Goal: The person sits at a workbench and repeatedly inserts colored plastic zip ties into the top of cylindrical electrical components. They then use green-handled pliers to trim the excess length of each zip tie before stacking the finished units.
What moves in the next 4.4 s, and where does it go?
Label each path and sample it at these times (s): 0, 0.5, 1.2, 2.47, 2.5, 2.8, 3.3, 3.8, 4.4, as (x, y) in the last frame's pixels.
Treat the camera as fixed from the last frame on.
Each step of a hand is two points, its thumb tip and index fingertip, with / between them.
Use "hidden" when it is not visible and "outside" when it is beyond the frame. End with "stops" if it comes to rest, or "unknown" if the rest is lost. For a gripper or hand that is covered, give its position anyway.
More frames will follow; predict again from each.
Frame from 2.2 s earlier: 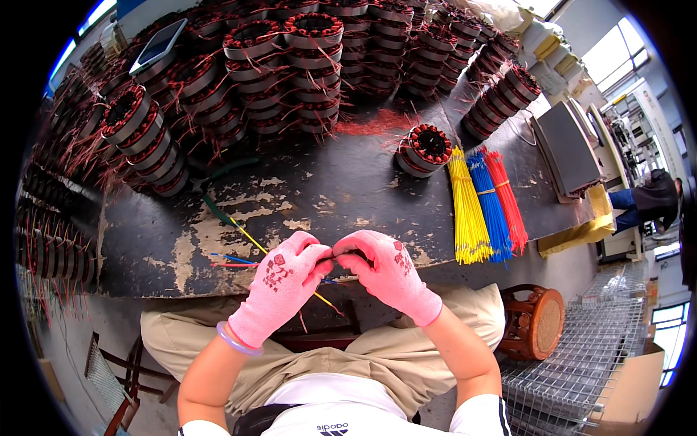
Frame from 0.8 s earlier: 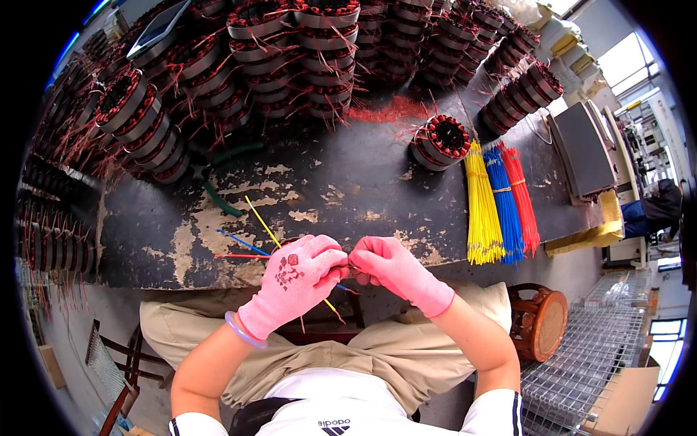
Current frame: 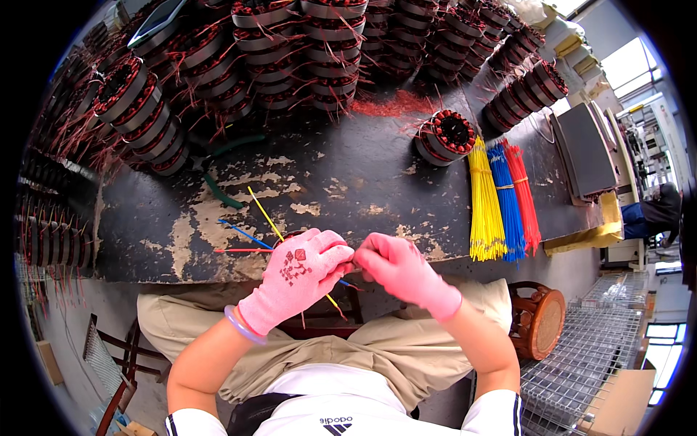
red-wound stator with colored leads: (307, 262) (307, 261) (307, 261) hidden hidden hidden (282, 270) (285, 264) (301, 265)
green-handled pliers: (210, 171) (210, 171) (210, 171) (210, 171) (210, 171) (210, 171) (210, 171) (210, 171) (231, 169)
left hand: (344, 266)/(346, 257) (344, 262)/(346, 256) (340, 270)/(345, 261) (321, 269)/(323, 260) (322, 270)/(323, 261) (323, 268)/(324, 259) (304, 267)/(315, 241) (279, 296)/(305, 245) (310, 298)/(309, 240)
right hand: (358, 257)/(357, 260) (362, 260)/(362, 240) (358, 257)/(351, 272) (340, 268)/(339, 261) (339, 268)/(339, 265) (346, 266)/(349, 241) (350, 267)/(324, 255) (328, 219)/(320, 191) (241, 180)/(261, 148)

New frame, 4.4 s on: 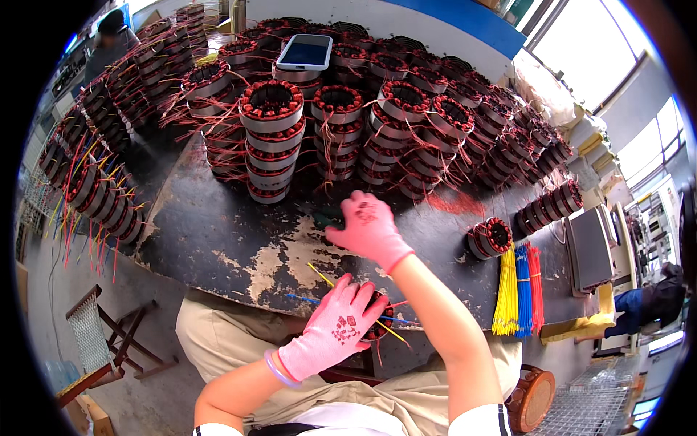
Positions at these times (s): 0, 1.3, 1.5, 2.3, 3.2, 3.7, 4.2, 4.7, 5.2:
red-wound stator with colored leads: (369, 316) (350, 278) (349, 281) (349, 282) (344, 280) (346, 281) (345, 280) (340, 274) (339, 273)
green-handled pliers: (326, 221) (419, 301) (429, 303) (415, 306) (409, 301) (410, 294) (409, 296) (419, 294) (406, 296)
left hand: (367, 345)/(384, 298) (340, 308)/(373, 264) (340, 312)/(362, 259) (340, 311)/(359, 257) (321, 302)/(337, 256) (344, 312)/(337, 256) (342, 311)/(337, 254) (348, 304)/(326, 260) (346, 301)/(326, 258)
right hand: (328, 233)/(349, 210) (417, 310)/(400, 318) (426, 310)/(404, 316) (415, 313)/(394, 323) (411, 307)/(390, 319) (412, 298)/(392, 310) (414, 298)/(392, 310) (422, 298)/(397, 307) (410, 301)/(389, 316)

